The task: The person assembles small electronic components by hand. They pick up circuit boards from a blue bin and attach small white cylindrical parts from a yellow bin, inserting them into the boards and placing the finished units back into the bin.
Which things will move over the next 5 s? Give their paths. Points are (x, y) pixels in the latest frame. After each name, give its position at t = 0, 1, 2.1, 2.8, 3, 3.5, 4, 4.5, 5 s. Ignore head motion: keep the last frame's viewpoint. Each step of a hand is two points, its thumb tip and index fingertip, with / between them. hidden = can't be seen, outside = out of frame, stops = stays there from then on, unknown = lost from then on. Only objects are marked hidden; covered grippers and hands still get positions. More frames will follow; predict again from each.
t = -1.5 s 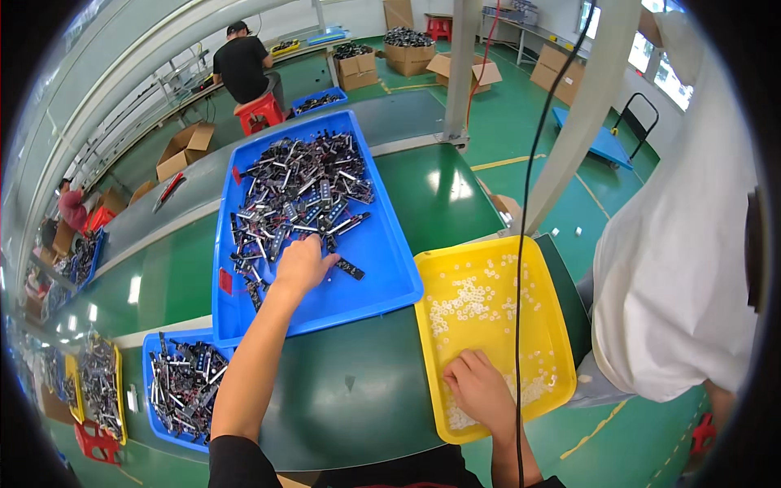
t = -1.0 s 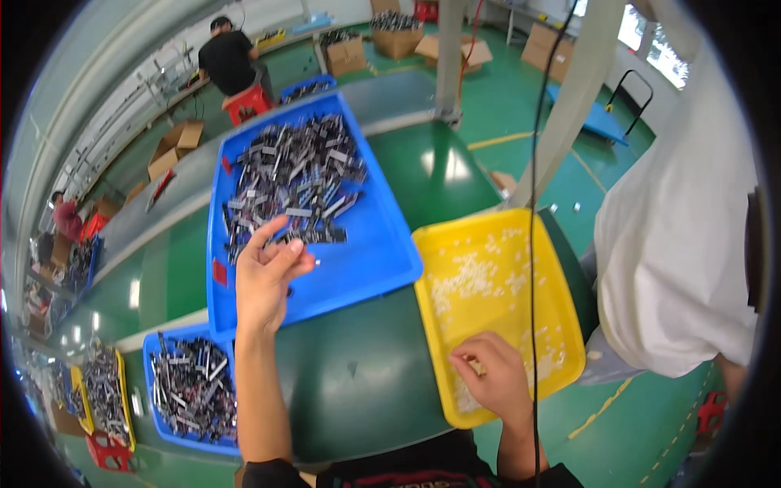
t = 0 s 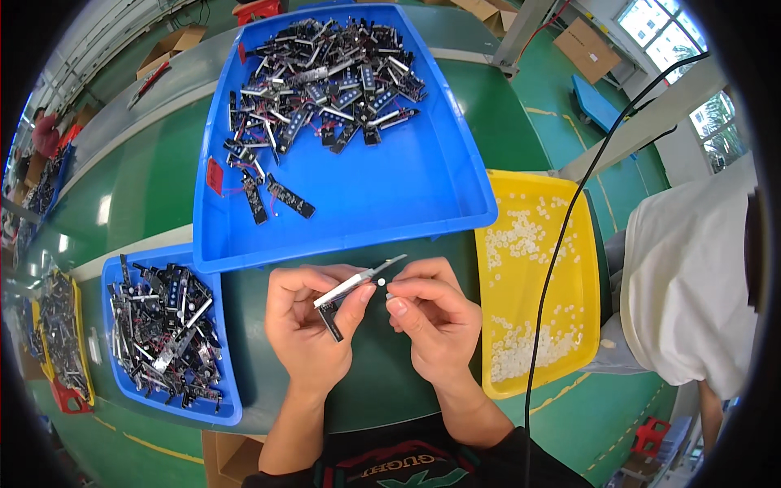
black circuit board with wires: (358, 283) (366, 318) (109, 338) hidden hidden hidden hidden hidden hidden
black circuit board with wires: (290, 198) (290, 198) (290, 198) (290, 198) (290, 198) (277, 213) (365, 292) (331, 300) (343, 304)
left hand: (368, 290)/(329, 282) (378, 326)/(336, 306) (116, 347)/(102, 328) (232, 210)/(224, 198) (264, 187)/(254, 181) (250, 201)/(248, 187) (323, 292)/(320, 263) (360, 298)/(341, 248) (357, 294)/(324, 264)
right hand: (391, 305)/(392, 286) (387, 319)/(386, 312) (510, 358)/(516, 339) (501, 339)/(507, 333) (499, 337)/(508, 333) (510, 338)/(520, 336) (409, 360)/(406, 337) (366, 343)/(362, 329) (395, 332)/(401, 310)

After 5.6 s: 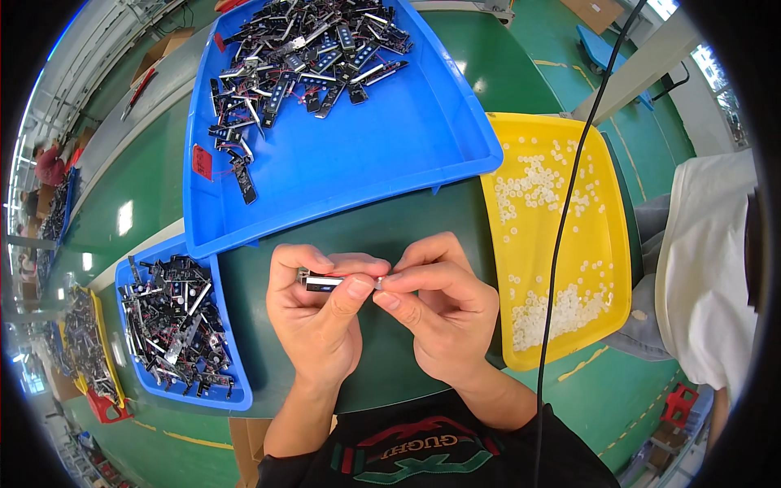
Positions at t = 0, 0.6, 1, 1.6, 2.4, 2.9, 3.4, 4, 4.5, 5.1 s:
black circuit board with wires: (330, 283) (337, 302) (239, 335) hidden hidden hidden hidden hidden hidden hidden
black circuit board assembly with red wires: (244, 179) (244, 179) (244, 179) (244, 179) (241, 179) (280, 248) (327, 282) (336, 298) (356, 309) (344, 285)
small white cap: hidden hidden hidden hidden hidden hidden (426, 290) (424, 290) (429, 310) (413, 302)
left hand: (362, 280)/(320, 263) (381, 301)/(326, 286) (255, 323)/(215, 321) (193, 361)/(168, 342) (248, 157)/(229, 142) (241, 217)/(269, 172) (381, 287)/(326, 269) (403, 312)/(345, 289) (406, 324)/(366, 301) (362, 258)/(358, 226)
right hand: (377, 302)/(383, 283) (387, 311)/(402, 278) (447, 350)/(461, 315) (527, 300)/(524, 277) (520, 297)/(531, 294) (527, 294)/(537, 284) (428, 306)/(431, 280) (421, 301)/(421, 270) (431, 312)/(436, 290) (450, 315)/(470, 263)

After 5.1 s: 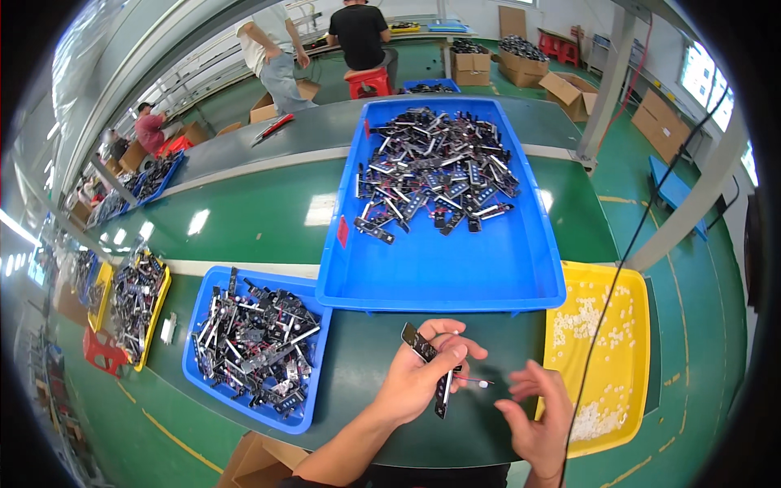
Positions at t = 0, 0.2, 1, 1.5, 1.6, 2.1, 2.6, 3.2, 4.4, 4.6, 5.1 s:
black circuit board assembly with red wires: (433, 364) (424, 360) (427, 368) (428, 374) (437, 382) (440, 397) (442, 394) (298, 382) (181, 325) hidden hidden
small white cap: (483, 384) (469, 389) (465, 403) (479, 394) (482, 406) (481, 414) (480, 420) (351, 412) hidden hidden hidden
small white cap: hidden hidden hidden hidden (528, 383) (490, 386) (489, 393) hidden hidden hidden hidden
left hand: (460, 346)/(461, 324) (447, 337)/(453, 329) (454, 353)/(463, 356) (468, 365)/(472, 361) (474, 375)/(479, 372) (480, 393)/(485, 384) (483, 394)/(486, 389) (330, 371)/(336, 364) (191, 297)/(192, 305) (208, 285)/(205, 304) (252, 262)/(244, 253)
right hand: (503, 401)/(528, 365) (562, 384)/(578, 353) (554, 393)/(555, 383) (556, 384)/(561, 375) (531, 387)/(538, 376) (492, 393)/(495, 378) (491, 401)/(493, 385) (573, 389)/(582, 355) (561, 384)/(563, 360) (557, 386)/(558, 361) (556, 394)/(557, 364)

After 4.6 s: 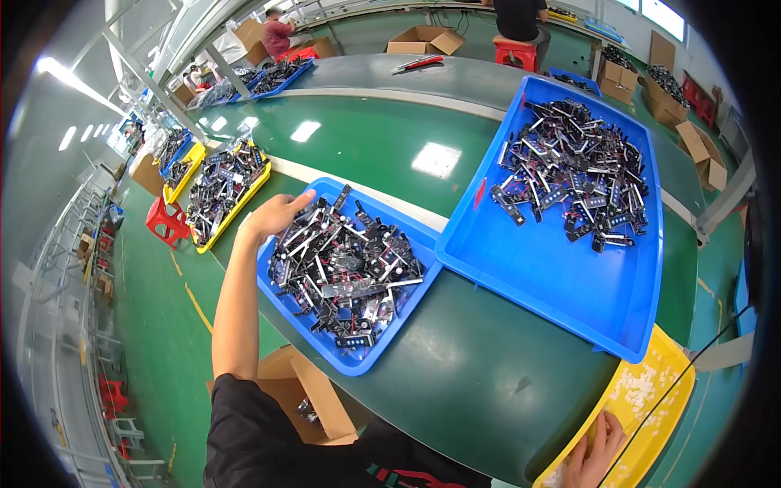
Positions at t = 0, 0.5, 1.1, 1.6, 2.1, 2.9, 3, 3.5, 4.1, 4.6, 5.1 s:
tangled pair of circuit boards: (508, 205) (508, 205) (510, 202) (515, 328) (542, 356) (546, 368) (545, 371) (545, 386) (548, 385) (536, 381) (543, 364)
small white cap: hidden hidden hidden hidden (553, 412) (551, 405) (551, 406) (556, 410) (563, 415) (536, 422) (546, 402)
left hand: (312, 194)/(299, 211) (378, 189)/(370, 176) (502, 211)/(525, 195) (515, 298)/(533, 290) (530, 337)/(555, 331) (529, 353)/(552, 322) (529, 357)/(551, 324) (528, 368)/(554, 331) (530, 365)/(556, 333) (526, 359)/(549, 331) (530, 357)/(544, 327)
right hand: (585, 434)/(599, 412) (580, 441)/(596, 415) (582, 437)/(589, 433) (583, 445)/(596, 438) (548, 419)/(563, 403) (538, 414)/(565, 405) (538, 414)/(569, 405) (546, 409)/(573, 400) (554, 415)/(575, 414) (539, 432)/(557, 431) (595, 419)/(603, 414)

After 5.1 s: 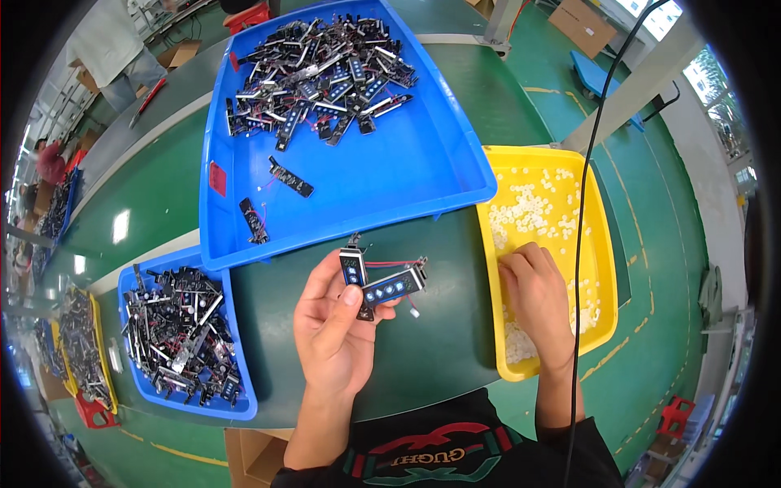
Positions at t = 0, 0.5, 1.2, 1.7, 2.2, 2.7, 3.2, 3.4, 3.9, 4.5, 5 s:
tangled pair of circuit boards: (377, 282) (379, 282) (387, 304) (360, 305) (372, 322) (385, 337) (389, 347) (301, 350) (109, 285) hidden hidden
small white cap: (415, 314) (419, 296) (432, 325) (406, 360) hidden hidden hidden hidden hidden hidden hidden
small white cap: hidden (481, 286) (440, 303) (401, 318) (416, 322) (425, 325) (427, 340) hidden hidden hidden hidden
left hand: (351, 289)/(345, 248) (379, 302)/(345, 254) (388, 333)/(341, 256) (352, 332)/(335, 248) (379, 347)/(317, 263) (398, 353)/(331, 294) (399, 368)/(359, 323) (317, 367)/(272, 332) (117, 289)/(108, 262) (135, 265)/(142, 280) (181, 239)/(176, 225)
right hand: (507, 272)/(511, 262) (480, 294)/(483, 279) (457, 323)/(460, 299) (412, 329)/(403, 311) (429, 323)/(407, 318) (436, 334)/(419, 316) (425, 350)/(427, 324) (499, 301)/(503, 269) (524, 291)/(516, 269) (518, 297)/(514, 277) (519, 306)/(512, 284)

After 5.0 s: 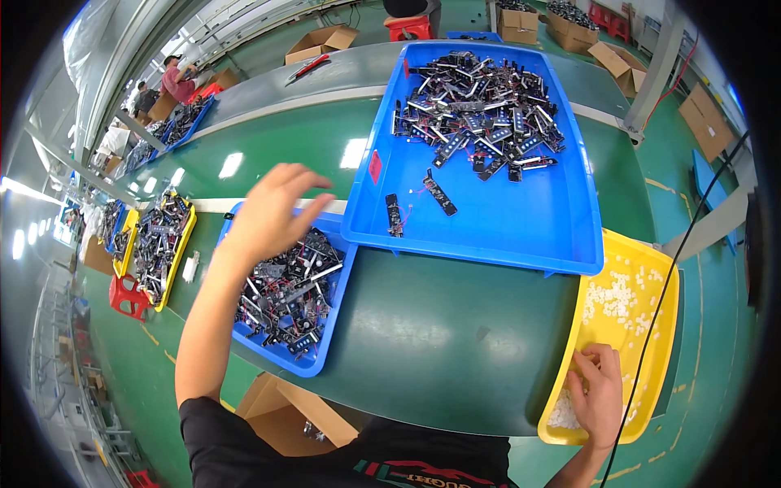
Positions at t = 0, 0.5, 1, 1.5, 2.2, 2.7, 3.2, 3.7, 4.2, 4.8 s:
black circuit board with wires: (439, 194) (439, 194) (439, 194) (422, 180) (449, 381) (444, 392) (467, 395) (476, 404) (477, 398) (440, 375)
small white cap: hidden hidden hidden hidden (531, 355) (505, 357) (501, 371) (499, 378) (488, 383) (439, 349)
left hand: (327, 201)/(325, 187) (421, 197)/(398, 180) (411, 203)/(407, 187) (431, 175)/(428, 166) (483, 347)/(494, 310) (482, 369)/(483, 350) (484, 368)/(484, 354) (485, 382)/(479, 368) (471, 386)/(469, 364) (429, 357)/(394, 329)
right hand: (576, 378)/(579, 356) (562, 397)/(571, 379) (564, 392)/(572, 382) (583, 372)/(585, 363) (532, 362)/(538, 350) (504, 368)/(510, 353) (499, 383)/(507, 368) (494, 384)/(498, 377) (485, 384)/(481, 381) (571, 383)/(567, 372)

